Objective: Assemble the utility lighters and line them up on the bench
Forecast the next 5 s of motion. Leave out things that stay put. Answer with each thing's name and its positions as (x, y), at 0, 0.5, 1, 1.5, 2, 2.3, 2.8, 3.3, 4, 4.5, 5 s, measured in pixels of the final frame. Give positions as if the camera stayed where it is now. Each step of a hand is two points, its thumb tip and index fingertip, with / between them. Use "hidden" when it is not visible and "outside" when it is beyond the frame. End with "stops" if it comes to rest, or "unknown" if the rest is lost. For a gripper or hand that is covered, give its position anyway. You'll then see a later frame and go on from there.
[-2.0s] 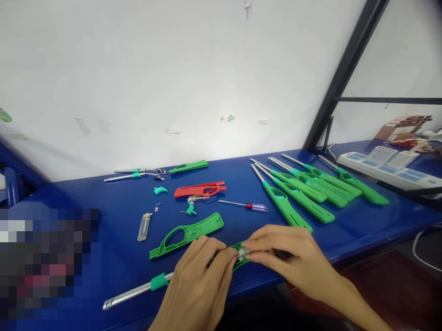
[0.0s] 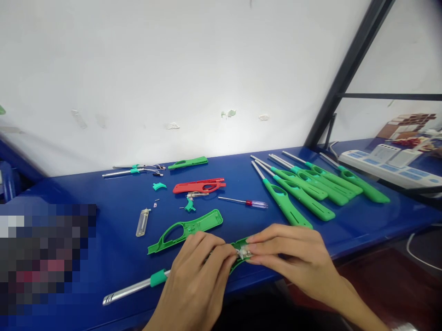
clear fuel tank: (251, 249) (250, 246) (250, 246) (251, 242) (251, 239) (251, 240) (250, 241) (250, 246) (250, 245) (244, 248) (244, 248)
green handle cover half: (188, 231) (188, 231) (188, 231) (188, 231) (188, 231) (188, 231) (188, 231) (188, 231) (188, 231) (188, 231) (196, 226)
left hand: (227, 252)/(239, 259) (226, 248)/(238, 254) (226, 253)/(237, 249) (225, 257)/(233, 252) (227, 263)/(229, 247) (225, 265)/(228, 244) (219, 262)/(228, 244) (220, 262)/(232, 246) (219, 262)/(233, 247) (217, 269)/(231, 249) (160, 245)/(175, 227)
right hand: (251, 258)/(248, 256) (250, 252)/(248, 250) (251, 250)/(246, 247) (245, 241)/(245, 242) (244, 241)/(242, 241) (246, 243)/(237, 238) (244, 243)/(233, 237) (244, 245)/(233, 237) (246, 240)/(233, 239) (244, 223)/(234, 221) (217, 225)/(206, 227)

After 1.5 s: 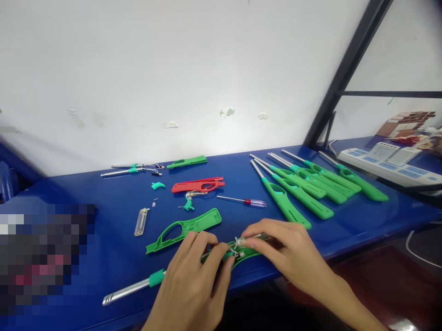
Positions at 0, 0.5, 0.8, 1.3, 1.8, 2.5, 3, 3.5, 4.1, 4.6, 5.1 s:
green utility lighter body with metal tube: (220, 257) (218, 259) (218, 258) (218, 254) (219, 254) (219, 254) (218, 255) (211, 259) (211, 259) (211, 259) (214, 257)
clear fuel tank: (249, 241) (249, 238) (249, 239) (248, 240) (248, 244) (248, 244) (242, 247) (242, 247) (242, 247) hidden hidden
green handle cover half: (186, 230) (186, 230) (186, 230) (186, 230) (186, 230) (186, 230) (186, 230) (195, 225) (231, 242) (229, 248) (231, 249)
left hand: (223, 256)/(231, 251) (225, 262)/(228, 246) (223, 264)/(226, 243) (218, 261)/(227, 243) (219, 261)/(231, 245) (217, 261)/(231, 246) (216, 268)/(230, 248) (158, 245)/(173, 226) (165, 277)/(204, 247) (166, 255)/(198, 243) (180, 254)/(201, 246)
right hand: (243, 240)/(243, 241) (242, 240)/(240, 240) (244, 242)/(236, 237) (242, 241)/(232, 235) (242, 243)/(231, 236) (245, 239)/(231, 237) (243, 222)/(233, 220) (215, 224)/(205, 226) (254, 220)/(249, 220) (255, 255)/(244, 232) (258, 257)/(245, 236)

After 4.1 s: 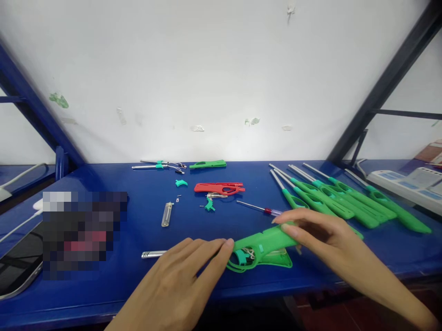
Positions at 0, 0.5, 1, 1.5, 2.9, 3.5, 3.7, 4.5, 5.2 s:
green utility lighter body with metal tube: (240, 259) (237, 259) (236, 258) (236, 257) (245, 248) (244, 264) (246, 264) (252, 268) (245, 264)
green handle cover half: (257, 246) (253, 251) (251, 253) (250, 253) (256, 250) (259, 268) (261, 267) (262, 265) (259, 262)
left hand: (193, 266)/(230, 246) (195, 246)/(223, 241) (203, 249)/(222, 245) (199, 250)/(225, 241) (190, 239)/(197, 213) (203, 254)/(222, 240) (202, 255)/(228, 244) (208, 267)/(238, 254) (219, 262)/(232, 252)
right hand: (281, 228)/(273, 227) (278, 263)/(266, 239) (279, 267)/(266, 243) (276, 265)/(265, 245) (249, 264)/(246, 246) (250, 282)/(238, 249) (251, 287)/(240, 250) (257, 285)/(244, 258) (266, 287)/(253, 254)

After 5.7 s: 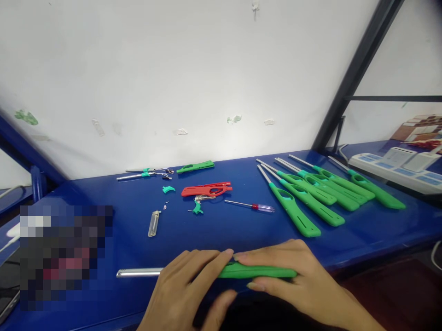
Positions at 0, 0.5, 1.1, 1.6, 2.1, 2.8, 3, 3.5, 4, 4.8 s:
green utility lighter body with metal tube: (231, 271) (226, 270) (218, 261) (220, 259) (220, 263) (226, 274) (229, 278) (233, 261) (233, 258) (228, 265)
green handle cover half: (246, 268) (240, 266) (233, 257) (236, 260) (237, 264) (242, 268) (245, 272) (250, 254) (249, 250) (246, 257)
left hand: (218, 278)/(228, 254) (217, 271)/(231, 263) (216, 268)/(212, 241) (209, 260)/(212, 247) (216, 268)/(220, 242) (225, 281)/(223, 257) (227, 283)/(231, 260) (215, 272)/(221, 251) (208, 269)/(220, 252) (210, 271)/(219, 252)
right hand: (247, 290)/(234, 262) (251, 281)/(235, 259) (257, 272)/(243, 272) (248, 265)/(241, 248) (252, 258)/(244, 249) (244, 294)/(236, 265) (245, 295)/(235, 266) (252, 266)/(248, 255) (255, 250)/(258, 247) (252, 272)/(250, 257)

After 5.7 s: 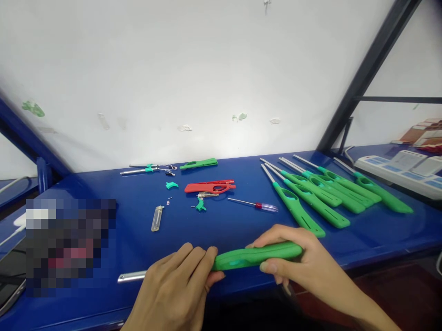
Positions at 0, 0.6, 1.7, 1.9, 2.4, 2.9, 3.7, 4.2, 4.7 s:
green utility lighter body with metal tube: (230, 261) (215, 248) (208, 246) stops
screwdriver with red and clear handle: (256, 204) (256, 204) (256, 205) (255, 205) (270, 177) (276, 197) (274, 187) (279, 188) (285, 189)
tiny screw: hidden hidden hidden hidden hidden (215, 193) (220, 185) (225, 191) (233, 194)
left hand: (211, 265)/(218, 252) (210, 257)/(221, 231) (188, 204)/(189, 206) (179, 206)/(183, 210) (204, 186)/(202, 199) (217, 181)/(207, 180) (229, 181)/(226, 180) (232, 183)/(233, 185) (238, 190)/(236, 188)
right hand: (257, 262)/(252, 251) (256, 226)/(247, 228) (263, 208)/(263, 208) (263, 206)/(263, 208) (286, 175)/(280, 168) (297, 190)/(297, 190) (303, 182)/(299, 185) (313, 181)/(307, 185) (328, 174)/(323, 178)

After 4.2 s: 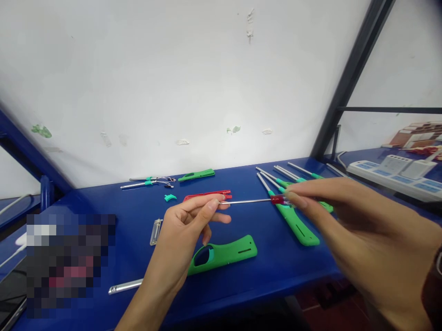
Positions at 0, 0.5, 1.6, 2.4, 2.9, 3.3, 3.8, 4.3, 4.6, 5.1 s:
screwdriver with red and clear handle: (264, 200) (271, 201) (270, 199) (274, 198) (273, 198) (278, 202) (285, 211) (278, 217) (267, 221) (255, 221)
tiny screw: (219, 203) (225, 206) (224, 203) (229, 202) (228, 204) (234, 212) (246, 225) (257, 237) hidden hidden
left hand: (224, 196)/(227, 197) (229, 203)/(228, 201) (227, 200)/(224, 200) (231, 203)/(230, 203) (230, 204)/(228, 204) (234, 214)/(236, 206) (246, 224)/(248, 202) (258, 237)/(262, 210) (253, 241)/(257, 214) (251, 245)/(259, 233)
right hand: (295, 193)/(289, 197) (307, 186)/(302, 190) (305, 187)/(303, 192) (308, 184)/(305, 187) (305, 186)/(305, 188) (307, 185)/(308, 185) (311, 189)/(316, 186) (282, 201)/(279, 188) (261, 213)/(254, 206) (257, 220)/(238, 207)

